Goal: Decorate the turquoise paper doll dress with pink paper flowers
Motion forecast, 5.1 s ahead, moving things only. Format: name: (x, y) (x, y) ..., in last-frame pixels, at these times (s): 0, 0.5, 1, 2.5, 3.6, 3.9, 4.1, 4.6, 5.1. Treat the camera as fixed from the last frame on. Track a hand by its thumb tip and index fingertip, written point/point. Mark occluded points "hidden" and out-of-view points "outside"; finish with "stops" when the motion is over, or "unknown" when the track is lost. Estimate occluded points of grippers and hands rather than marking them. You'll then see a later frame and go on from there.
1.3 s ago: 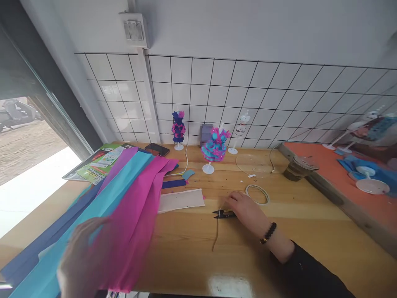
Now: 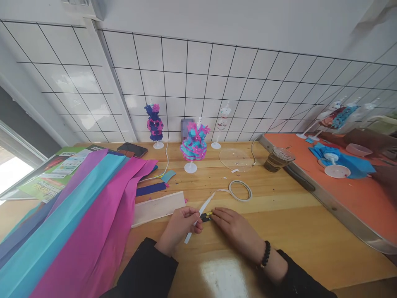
yellow and black thread snips: (208, 217) (223, 221) (213, 218) (217, 231) stops
short white tape strip: (192, 229) (194, 230) (194, 233) (191, 234) (171, 251) (162, 250) (161, 251) (162, 247) (156, 234)
small pink paper scrap: (186, 200) (186, 200) (186, 200) (186, 200) (188, 199) (187, 193) (186, 189) (179, 193) (171, 196)
small pink paper scrap: (167, 185) (167, 185) (167, 185) (167, 185) (167, 185) (167, 185) (167, 185) (166, 185) (167, 197)
left hand: (204, 213)/(200, 217) (204, 213)/(201, 218) (205, 216)/(202, 219) (198, 225)/(197, 229) (176, 231)/(178, 239) (168, 227)/(171, 233) (167, 227)/(171, 234) (163, 230)/(169, 237) (155, 220)/(161, 227)
right hand: (220, 225)/(210, 219) (226, 223)/(223, 234) (215, 214)/(213, 226) (236, 171)/(233, 172) (189, 202)/(180, 191) (194, 199)/(185, 186) (188, 190)/(183, 174) (169, 186)/(160, 175) (166, 198)/(165, 178)

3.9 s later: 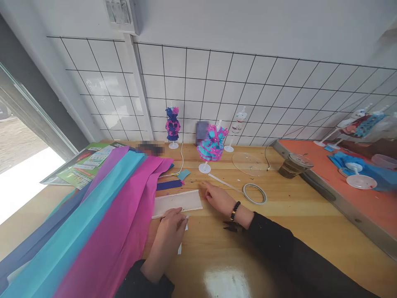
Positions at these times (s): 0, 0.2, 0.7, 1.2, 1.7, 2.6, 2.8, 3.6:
short white tape strip: (182, 239) (181, 239) (181, 237) (177, 224) (177, 225) (176, 228) (175, 227) (184, 228)
small pink paper scrap: (201, 191) (200, 187) (193, 189) (185, 192) (175, 211) hidden hidden hidden
small pink paper scrap: (183, 182) (183, 182) (182, 182) (185, 192) (176, 211) hidden hidden hidden
left hand: (187, 219)/(190, 225) (186, 219)/(190, 226) (182, 222)/(187, 228) (177, 211)/(182, 218) (176, 210)/(183, 209) (175, 214)/(185, 213) (177, 215)/(184, 207) (180, 213)/(178, 215)
right hand: (210, 196)/(201, 184) (204, 187)/(200, 172) (185, 183)/(177, 172) (185, 193)/(183, 174) (180, 211)/(176, 187) (176, 211)/(174, 213) (179, 213)/(176, 211) (179, 214)/(179, 224)

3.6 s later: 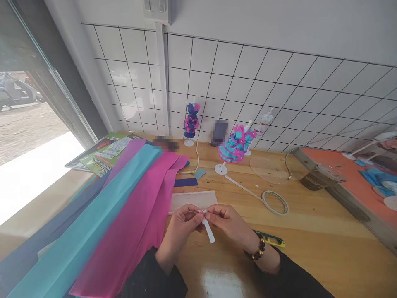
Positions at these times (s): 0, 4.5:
right hand: (205, 214)/(202, 224) outside

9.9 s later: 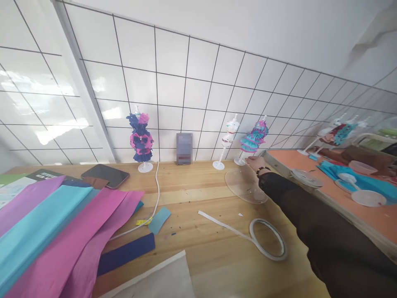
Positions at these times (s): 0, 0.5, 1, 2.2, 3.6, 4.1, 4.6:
pink crepe paper sheet: (78, 244) (78, 244) (78, 244) (58, 284) outside stops
turquoise crepe paper sheet: (37, 228) (37, 228) (37, 228) (37, 228) outside outside outside
right hand: (246, 157)/(248, 155) (233, 221)/(226, 210) outside outside outside outside outside

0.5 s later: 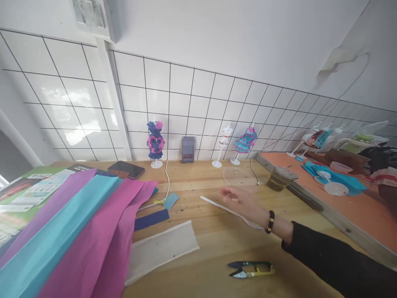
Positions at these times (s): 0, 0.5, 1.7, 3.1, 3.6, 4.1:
pink crepe paper sheet: (99, 236) (99, 236) (97, 244) outside stops
turquoise crepe paper sheet: (56, 232) (56, 232) (56, 232) (22, 289) (18, 280) outside
right hand: (226, 196)/(220, 191) (198, 260)/(186, 252) (174, 253)/(166, 250) (206, 288)/(195, 284) outside outside/(223, 296)

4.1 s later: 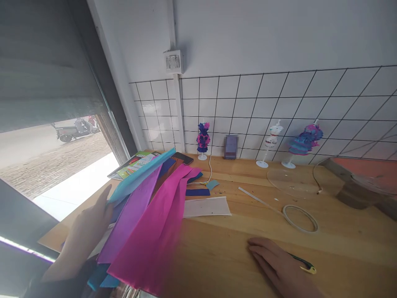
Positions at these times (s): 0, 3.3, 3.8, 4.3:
turquoise crepe paper sheet: (124, 189) (144, 214) (148, 211) (147, 209)
left hand: (116, 204)/(111, 189) (160, 239)/(164, 219) (152, 213)/(153, 210) (157, 212)/(156, 201)
right hand: (257, 258)/(248, 252) (243, 225)/(234, 221) (240, 226)/(231, 220) (240, 226)/(230, 221)

